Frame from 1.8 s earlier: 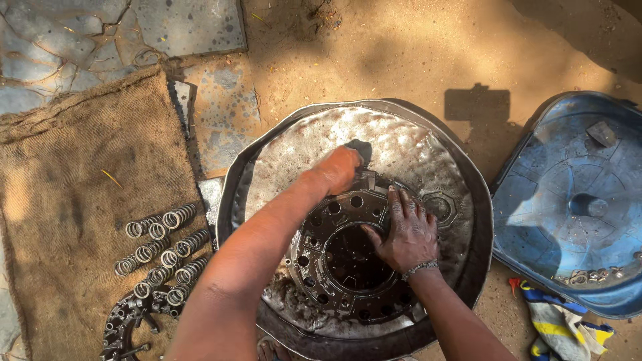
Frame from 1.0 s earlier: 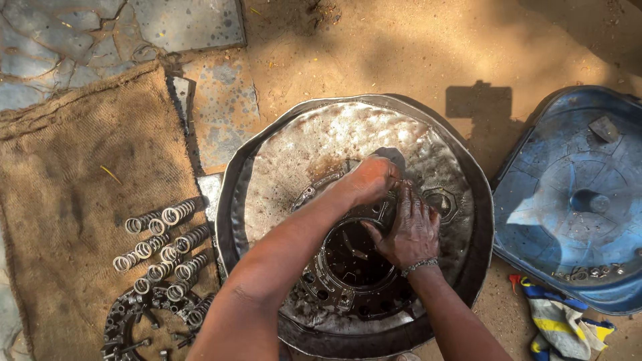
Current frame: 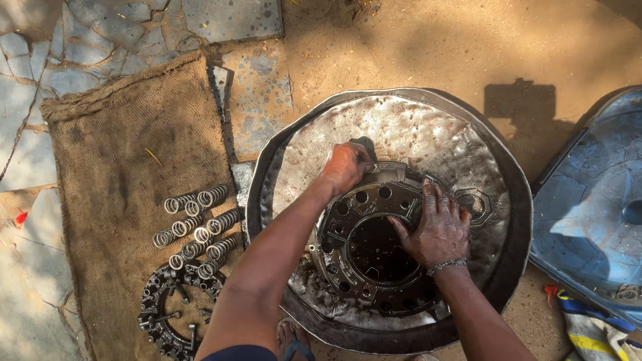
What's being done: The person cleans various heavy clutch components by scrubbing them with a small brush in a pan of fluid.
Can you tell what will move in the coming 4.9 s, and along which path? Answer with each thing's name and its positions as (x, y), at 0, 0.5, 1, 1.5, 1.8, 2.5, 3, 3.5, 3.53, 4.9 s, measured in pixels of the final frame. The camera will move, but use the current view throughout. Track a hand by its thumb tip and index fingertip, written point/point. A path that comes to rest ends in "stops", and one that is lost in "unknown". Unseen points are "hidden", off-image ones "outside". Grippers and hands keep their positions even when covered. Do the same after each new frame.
small grey scrubbing pad: (363, 148) (358, 148) (370, 160) (316, 184) (322, 185) (360, 177) (393, 169) (384, 163) (383, 164) (354, 205)
left hand: (364, 168)/(367, 168) (355, 171)/(362, 169) (371, 179)/(378, 179) (318, 201)/(322, 202) (323, 193)/(328, 194) (355, 207)/(372, 173) (413, 206)/(413, 174) (377, 189)/(392, 169) (370, 188)/(385, 174) (360, 210)/(354, 214)
right hand: (392, 222)/(428, 181) (392, 224)/(429, 183) (393, 221)/(428, 178) (396, 219)/(430, 176) (399, 216)/(432, 173) (404, 212)/(434, 168) (403, 219)/(432, 168) (398, 214)/(426, 168) stops

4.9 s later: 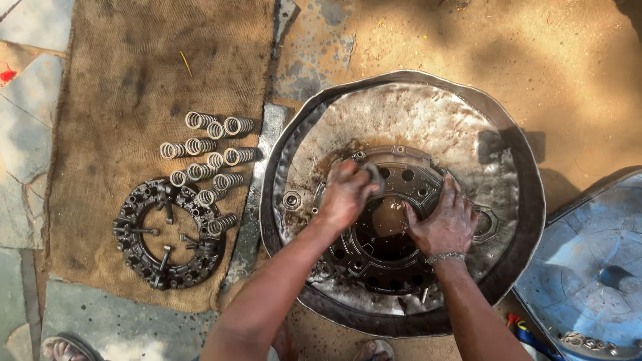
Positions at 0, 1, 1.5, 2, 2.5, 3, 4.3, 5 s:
round metal clutch cover with holes: (392, 224) (391, 221) (393, 221) (391, 219) (395, 216) (398, 204) stops
small grey scrubbing pad: (371, 178) (316, 191) (346, 148) (323, 173) (315, 201) (354, 153) (336, 154) (342, 158)
left hand: (375, 185)/(367, 186) (311, 183)/(317, 185) (346, 161)/(350, 162) (310, 191)/(322, 184) (353, 229)/(339, 194) (358, 170)/(366, 164) (338, 157)/(336, 154) (339, 169)/(348, 171)
right hand: (404, 202)/(453, 171) (408, 202)/(456, 172) (410, 202)/(458, 172) (409, 200)/(461, 173) (412, 197)/(463, 167) (416, 189)/(472, 167) (414, 189)/(466, 167) (414, 185)/(465, 164)

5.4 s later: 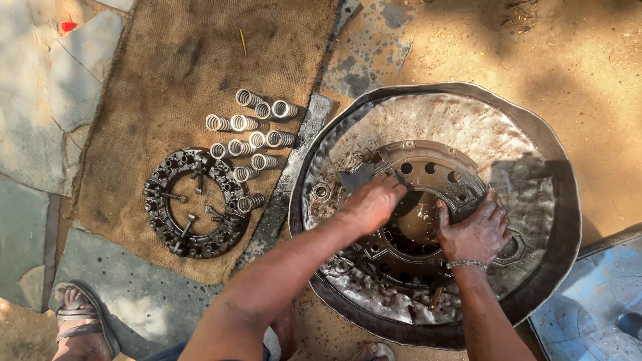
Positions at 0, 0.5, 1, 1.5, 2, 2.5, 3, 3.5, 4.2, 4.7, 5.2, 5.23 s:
small grey scrubbing pad: (357, 179) (359, 210) (378, 219) (397, 204) (391, 189) (382, 219) (363, 229) (349, 182) (349, 173) (341, 194) (358, 162) (357, 165)
left hand: (379, 197)/(401, 187) (358, 215)/(361, 218) (366, 216)/(375, 212) (382, 208)/(386, 208) (392, 204)/(393, 195) (383, 219)/(378, 221) (363, 229)/(368, 225) (343, 200)/(355, 201) (345, 181)/(356, 183) (336, 200)/(345, 193) (357, 172)/(364, 165) (356, 176)/(362, 170)
right hand: (441, 202)/(497, 189) (439, 204)/(497, 192) (443, 199)/(498, 186) (441, 203)/(499, 189) (443, 203)/(502, 190) (447, 201)/(503, 189) (446, 207)/(500, 193) (451, 206)/(510, 195) (452, 205)/(512, 194) (449, 207)/(513, 197) (455, 204)/(515, 194) (455, 204)/(516, 195)

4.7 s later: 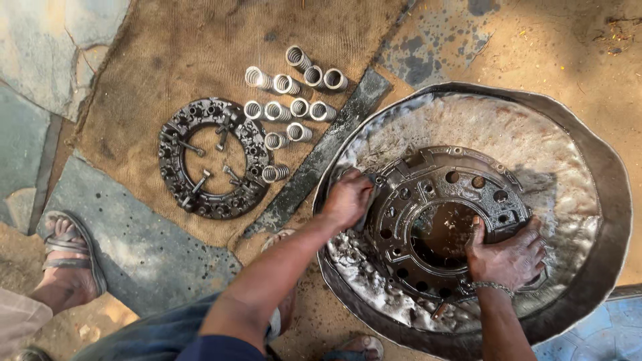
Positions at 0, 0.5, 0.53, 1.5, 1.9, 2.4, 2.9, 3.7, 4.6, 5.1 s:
round metal clutch cover with holes: (445, 226) (450, 217) (449, 219) (450, 211) (453, 213) (448, 209) (445, 205) (452, 205) (449, 206) (453, 198)
small grey scrubbing pad: (365, 180) (390, 151) (389, 153) (391, 148) (370, 171) (367, 182) (364, 231) (366, 228) (371, 224) (389, 243)
left hand: (359, 186)/(369, 180) (388, 161)/(397, 156) (385, 165)/(393, 161) (391, 158)/(393, 153) (369, 173)/(376, 170) (365, 186)/(371, 183) (352, 210)/(363, 207) (350, 212)/(352, 223) (375, 226)/(376, 225) (382, 227)/(384, 227)
right hand: (475, 216)/(542, 219) (481, 215)/(544, 217) (481, 214)/(545, 218) (480, 206)/(546, 222) (481, 208)/(546, 215) (480, 204)/(543, 209) (476, 202)/(541, 206) (479, 205)/(544, 208) (479, 203)/(546, 208) (483, 200)/(545, 210)

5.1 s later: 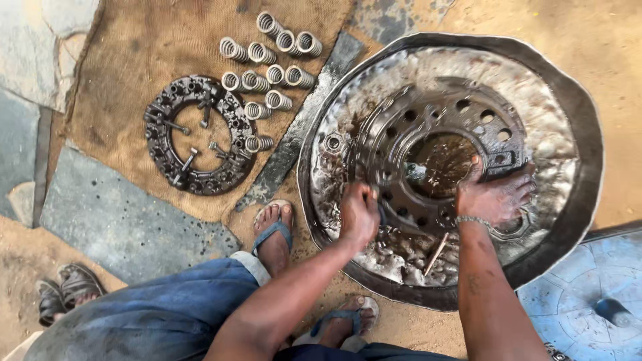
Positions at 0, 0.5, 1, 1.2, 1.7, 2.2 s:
round metal clutch cover with holes: (442, 161) (464, 131) (473, 136) (470, 138) (470, 143) (476, 141)
small grey scrubbing pad: (377, 211) (379, 201) (378, 202) (403, 230) (400, 230) (396, 218)
left hand: (370, 195)/(372, 195) (372, 194)/(373, 194) (377, 218)/(370, 209) (405, 255)/(414, 236) (402, 236)/(402, 235) (400, 247)/(408, 227)
right hand: (473, 161)/(537, 167) (477, 169)/(548, 178) (486, 175)/(553, 186) (483, 177)/(553, 189) (485, 181)/(556, 190) (488, 179)/(563, 187)

